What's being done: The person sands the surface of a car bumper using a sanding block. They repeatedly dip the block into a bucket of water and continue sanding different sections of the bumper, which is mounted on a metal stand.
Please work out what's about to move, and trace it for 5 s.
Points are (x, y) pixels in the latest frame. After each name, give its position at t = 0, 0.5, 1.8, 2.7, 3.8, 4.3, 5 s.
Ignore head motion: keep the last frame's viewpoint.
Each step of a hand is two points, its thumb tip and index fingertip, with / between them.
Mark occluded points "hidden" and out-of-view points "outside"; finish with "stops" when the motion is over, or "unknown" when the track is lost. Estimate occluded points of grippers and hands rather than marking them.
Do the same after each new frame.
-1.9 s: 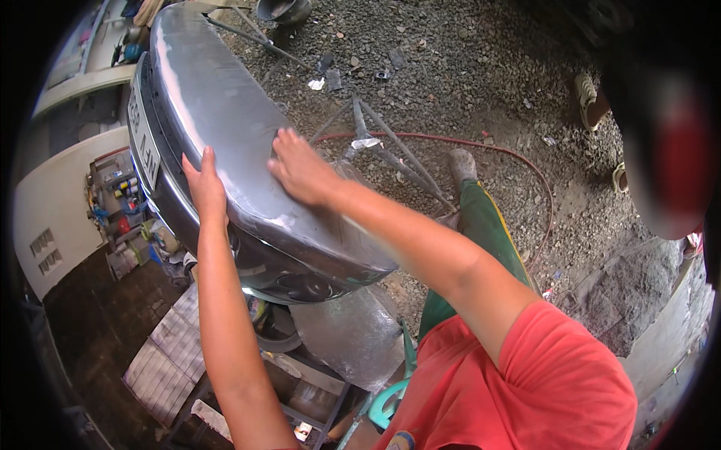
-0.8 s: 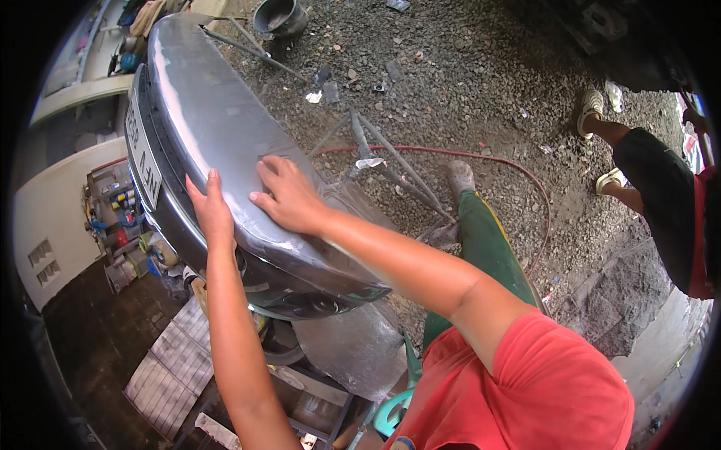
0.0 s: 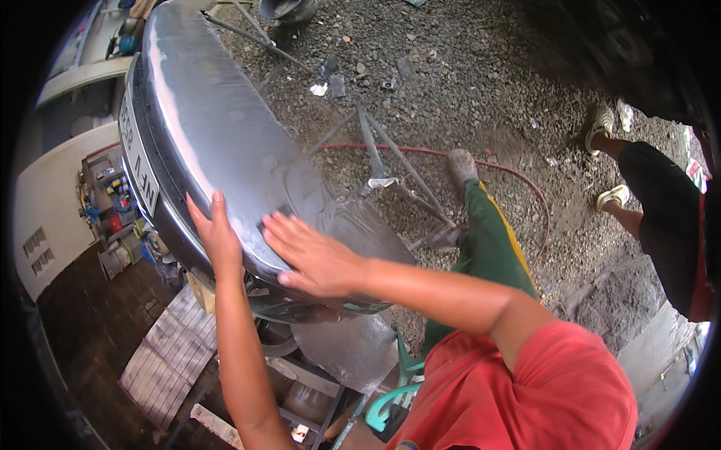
dark sanding block: (278, 222) (289, 161) (297, 166) (275, 178) (315, 177) (313, 187) (325, 218)
left hand: (216, 193)/(192, 192) (218, 207)/(196, 204) (219, 221)/(198, 224) (218, 220)/(198, 224) (214, 220)/(196, 221) (216, 213)/(195, 213) (214, 191)/(191, 190)
right hand: (275, 269)/(266, 219) (267, 178)/(285, 155) (297, 178)/(292, 156) (284, 185)/(277, 166) (311, 200)/(302, 173) (308, 217)/(314, 186) (322, 238)/(322, 213)

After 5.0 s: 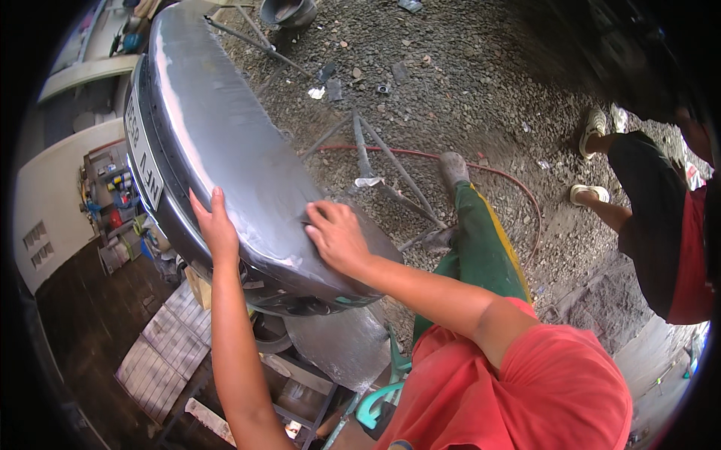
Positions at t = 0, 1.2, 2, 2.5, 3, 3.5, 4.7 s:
dark sanding block: (315, 215) hidden (459, 130) (548, 58) outside outside (306, 16)
left hand: (215, 189)/(194, 189) (224, 151)/(210, 145) (235, 191)/(205, 190) (242, 196)/(211, 194) (261, 216)/(226, 214) (240, 194)/(215, 213) unknown
right hand: (312, 233)/(313, 211) (467, 216)/(464, 216) (466, 135)/(456, 125) (541, 50)/(544, 50) (572, 48)/(568, 43) outside (310, 17)/(306, 18)

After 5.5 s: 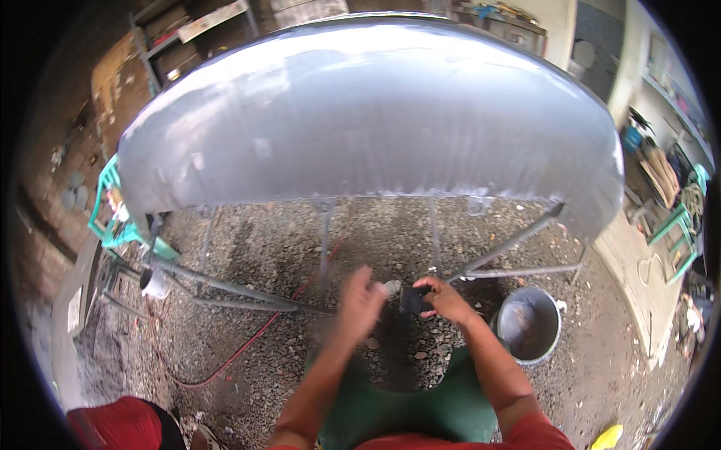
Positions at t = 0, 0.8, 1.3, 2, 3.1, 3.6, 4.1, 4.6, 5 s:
dark sanding block: (415, 299) (387, 315) (266, 138) (293, 159) (281, 201) (265, 204) (322, 197) (306, 182) (293, 169)
left hand: (373, 283)/(352, 261) (379, 313)/(385, 313) (293, 162)/(250, 135) (335, 183)/(294, 145) (306, 218)/(277, 180) (297, 225)/(262, 191) (349, 219)/(315, 178) unknown
right hand: (426, 300)/(418, 287) (425, 308)/(429, 298) outside (385, 16)/(418, 30) (402, 18)/(444, 12) (401, 17)/(439, 18) (397, 9)/(428, 23) (390, 9)/(427, 25) (389, 10)/(422, 26)

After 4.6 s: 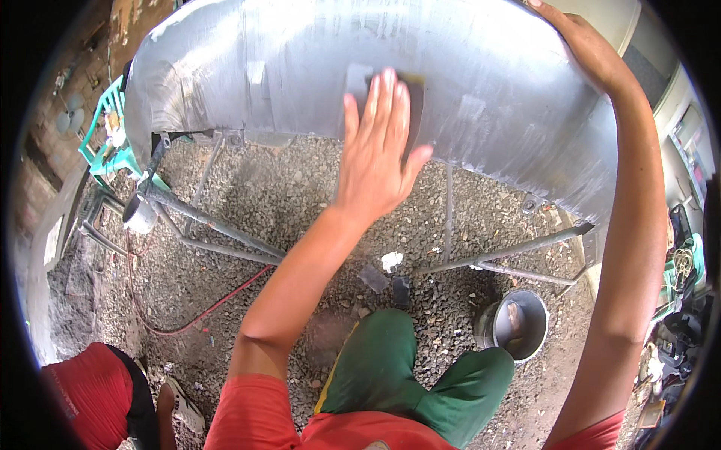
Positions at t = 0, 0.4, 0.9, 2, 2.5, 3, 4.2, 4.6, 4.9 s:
dark sanding block: (378, 128) (369, 110) (357, 85) (253, 100) (214, 113) (225, 86) (171, 112) (163, 119) (157, 119)

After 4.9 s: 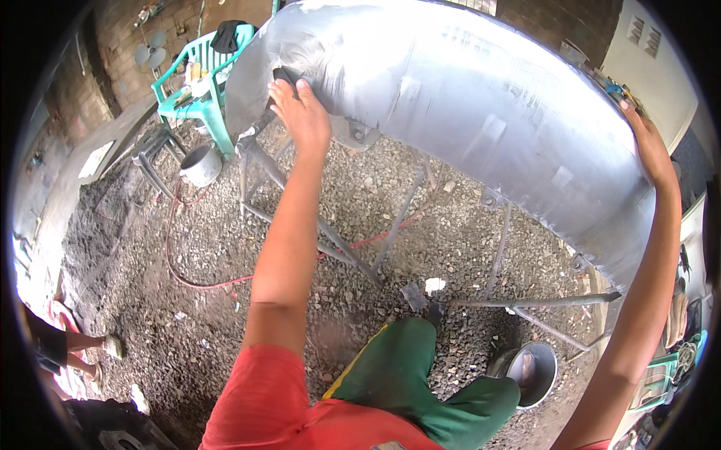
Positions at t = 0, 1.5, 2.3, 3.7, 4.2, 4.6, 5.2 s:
dark sanding block: (288, 85) (509, 380) (574, 186) (599, 252) (591, 237) (603, 248) (601, 278)
left hand: (312, 86)/(283, 82) outside outside outside outside outside outside
right hand: (624, 103)/(624, 122) (500, 379)/(500, 381) (568, 180)/(610, 173) (573, 224)/(612, 236) (569, 225)/(608, 229) (578, 236)/(618, 238) (582, 269)/(613, 258)

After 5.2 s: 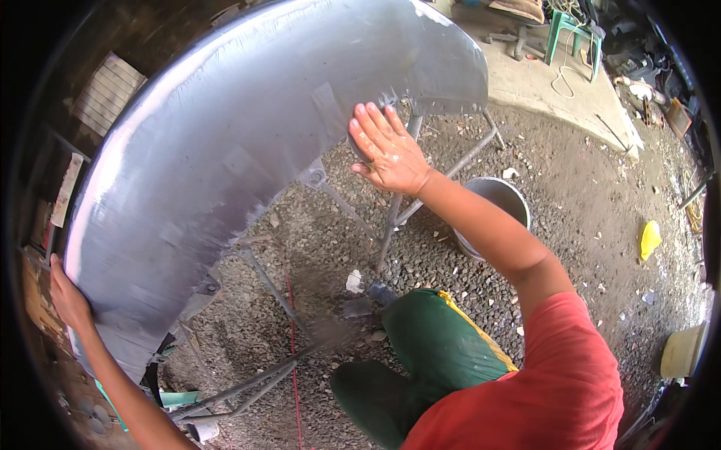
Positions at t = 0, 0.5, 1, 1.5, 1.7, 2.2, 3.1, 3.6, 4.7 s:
dark sanding block: (366, 135) (348, 98) (393, 97) (432, 102) (445, 104) (420, 115) (471, 104) (486, 96) (471, 215)
left hand: (54, 264)/(53, 257) (52, 266)/(54, 263) (51, 269)/(55, 268) (52, 265)/(56, 264) (48, 269)/(50, 268) (49, 274)/(50, 273) stops
right hand: (343, 164)/(342, 113) (343, 142)/(329, 93) (365, 121)/(394, 73) (392, 104)/(428, 80) (417, 103)/(445, 87) (406, 115)/(437, 99) (461, 96)/(474, 100) (479, 81)/(488, 94) (472, 203)/(470, 204)

